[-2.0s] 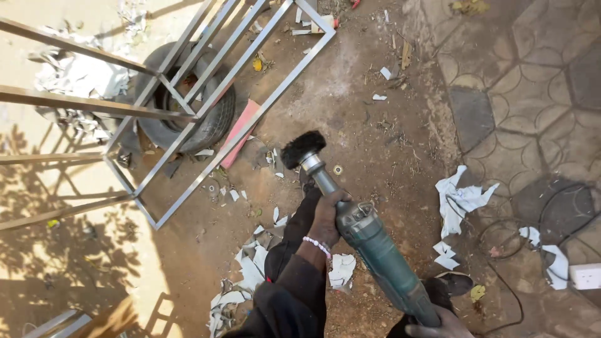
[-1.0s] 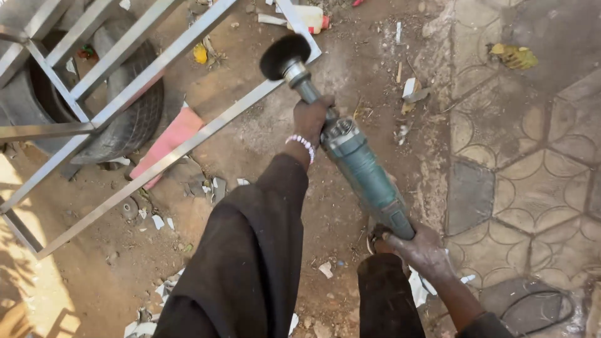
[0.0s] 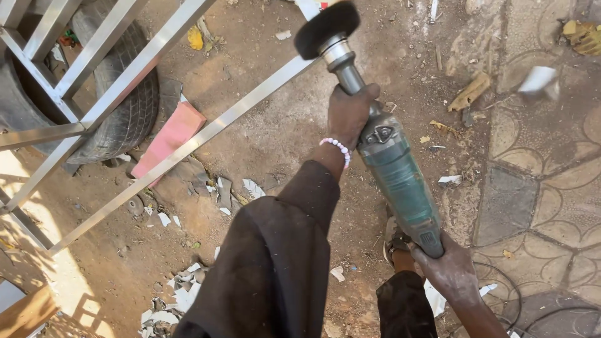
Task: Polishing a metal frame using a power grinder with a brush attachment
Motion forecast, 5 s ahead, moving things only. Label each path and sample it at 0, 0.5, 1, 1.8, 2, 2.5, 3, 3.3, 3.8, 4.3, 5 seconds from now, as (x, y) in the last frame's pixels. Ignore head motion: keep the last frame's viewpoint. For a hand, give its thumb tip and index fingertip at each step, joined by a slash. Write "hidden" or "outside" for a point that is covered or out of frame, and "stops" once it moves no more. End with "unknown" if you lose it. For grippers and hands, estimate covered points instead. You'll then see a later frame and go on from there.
teal power grinder with black polishing wheel: (386, 152) (327, 191) (356, 170) (293, 201) (276, 206) (223, 225) (347, 182) (366, 166) (336, 181) (333, 178) (356, 169)
left hand: (380, 93)/(368, 89) (311, 139)/(305, 136) (336, 116)/(331, 113) (255, 160)/(257, 156) (239, 167)/(241, 163) (194, 190)/(186, 190) (314, 130)/(311, 128) (344, 110)/(339, 108) (319, 126)/(314, 125) (321, 125)/(313, 122) (346, 113)/(336, 108)
right hand: (413, 249)/(421, 239) (384, 268)/(392, 258) (379, 257)/(395, 251) (328, 275)/(344, 263) (312, 276)/(326, 266) (284, 275)/(292, 266) (374, 260)/(391, 255) (384, 254)/(399, 250) (374, 256)/(389, 237) (372, 259)/(378, 248) (381, 252)/(388, 244)

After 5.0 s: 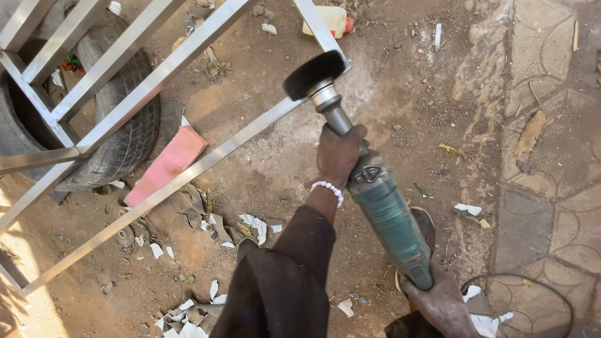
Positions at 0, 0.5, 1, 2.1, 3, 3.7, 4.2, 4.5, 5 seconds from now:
teal power grinder with black polishing wheel: (374, 188) (386, 176) (387, 174) (380, 178) (280, 260) (271, 291) (262, 286) (254, 281) (253, 279)
small green polishing compound block: hidden hidden hidden hidden hidden (348, 71) (327, 62) (319, 67) (298, 83)
left hand: (367, 128)/(354, 125) (377, 118)/(364, 117) (379, 120)/(366, 117) (375, 123)/(362, 120) (249, 241)/(243, 237) (234, 272)/(229, 274) (229, 269)/(225, 268) (223, 263)/(216, 266) (226, 259)/(218, 260)
right hand: (404, 279)/(409, 270) (411, 273)/(417, 268) (409, 271)/(415, 268) (402, 273)/(409, 269) (254, 217)/(248, 222) (341, 78)/(344, 60) (327, 68)/(326, 52) (315, 78)/(311, 74) (304, 78)/(301, 80)

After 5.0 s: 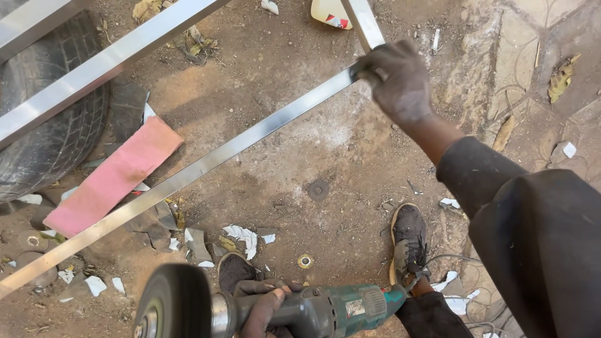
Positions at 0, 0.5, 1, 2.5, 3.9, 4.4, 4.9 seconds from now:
teal power grinder with black polishing wheel: (324, 311) (325, 307) (323, 310) (422, 213) (434, 192) (452, 166) (371, 228)
small green polishing compound block: (358, 70) (394, 51) (402, 53) hidden hidden hidden hidden
left hand: (281, 290)/(269, 293) (281, 286)/(270, 289) (276, 288)/(265, 292) (424, 142)/(401, 138) (436, 125)/(421, 123) (462, 98)/(439, 98) (362, 163)/(341, 162)
right hand: (365, 65)/(364, 66) (376, 65)/(375, 66) (395, 63)/(378, 68) (463, 323)/(460, 300) (478, 292)/(472, 277) (481, 275)/(484, 270) (435, 311)/(432, 294)

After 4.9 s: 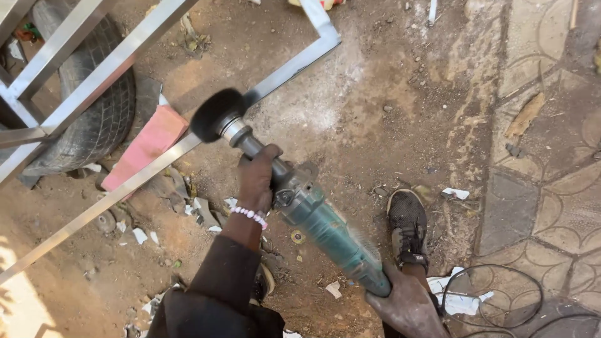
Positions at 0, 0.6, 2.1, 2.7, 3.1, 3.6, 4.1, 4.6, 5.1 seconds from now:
teal power grinder with black polishing wheel: (305, 207) (339, 191) (211, 238) (253, 231) (184, 255) (280, 212) (399, 168) (327, 198) (332, 198)
left hand: (286, 146)/(273, 145) (318, 131)/(309, 125) (188, 193)/(178, 195) (210, 186)/(207, 183) (150, 218)/(145, 214) (249, 156)/(241, 151) (392, 96)/(378, 93) (311, 138)/(292, 124) (299, 142)/(293, 138)
right hand: (368, 291)/(376, 277) (380, 286)/(395, 276) (273, 306)/(282, 297) (300, 302)/(315, 296) (251, 309)/(259, 296) (333, 293)/(346, 278) (415, 266)/(429, 262) (378, 285)/(386, 268) (367, 283)/(384, 274)

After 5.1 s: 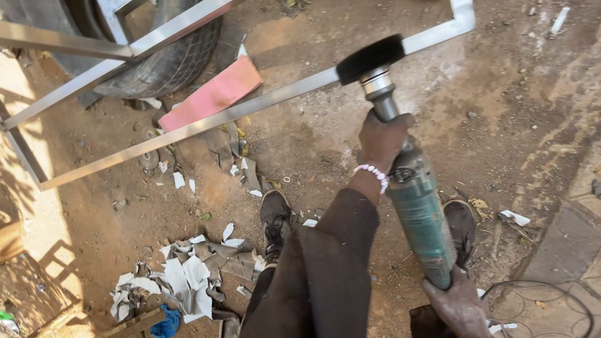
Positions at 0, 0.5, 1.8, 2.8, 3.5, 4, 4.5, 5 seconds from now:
teal power grinder with black polishing wheel: (412, 187) (237, 209) (332, 203) (412, 184) (391, 185) (232, 213) (257, 214) (221, 214)
left hand: (411, 120)/(399, 117) (224, 165)/(216, 161) (319, 144)/(310, 139) (425, 116)/(407, 109) (392, 124)/(377, 119) (221, 167)/(211, 164) (236, 164)/(236, 158) (210, 168)/(204, 168)
right hand: (420, 279)/(434, 275) (284, 282)/(292, 269) (357, 295)/(369, 289) (438, 288)/(441, 276) (406, 290)/(415, 285) (272, 296)/(280, 284) (268, 304)/(281, 308) (255, 301)/(267, 290)

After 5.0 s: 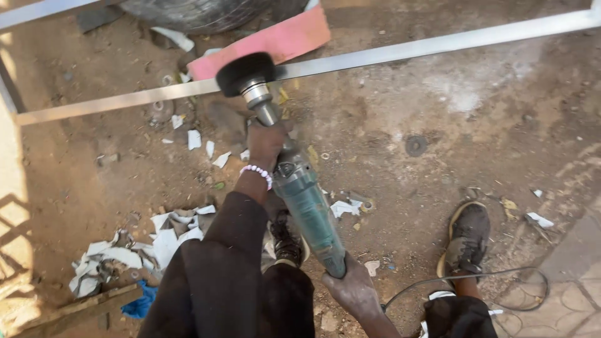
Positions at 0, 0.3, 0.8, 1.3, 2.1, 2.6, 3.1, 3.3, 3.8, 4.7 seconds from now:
teal power grinder with black polishing wheel: (297, 179) (393, 179) (588, 161) (406, 178) (211, 190) (260, 191) (162, 185) (176, 194) (172, 187) (177, 188)
left hand: (295, 125)/(284, 124) (405, 117)/(385, 111) outside (426, 117)/(408, 112) (192, 146)/(189, 139) (220, 140)/(224, 135) (131, 148)/(131, 146) (142, 153)/(143, 148) (153, 144)/(155, 136) (149, 143)/(148, 140)
right hand: (328, 277)/(333, 266) (407, 281)/(409, 273) (539, 269)/(531, 267) (398, 272)/(403, 274) (251, 274)/(258, 270) (282, 276)/(297, 280) (208, 265)/(219, 263) (214, 270)/(227, 274) (210, 270)/(218, 272) (216, 272)/(226, 273)

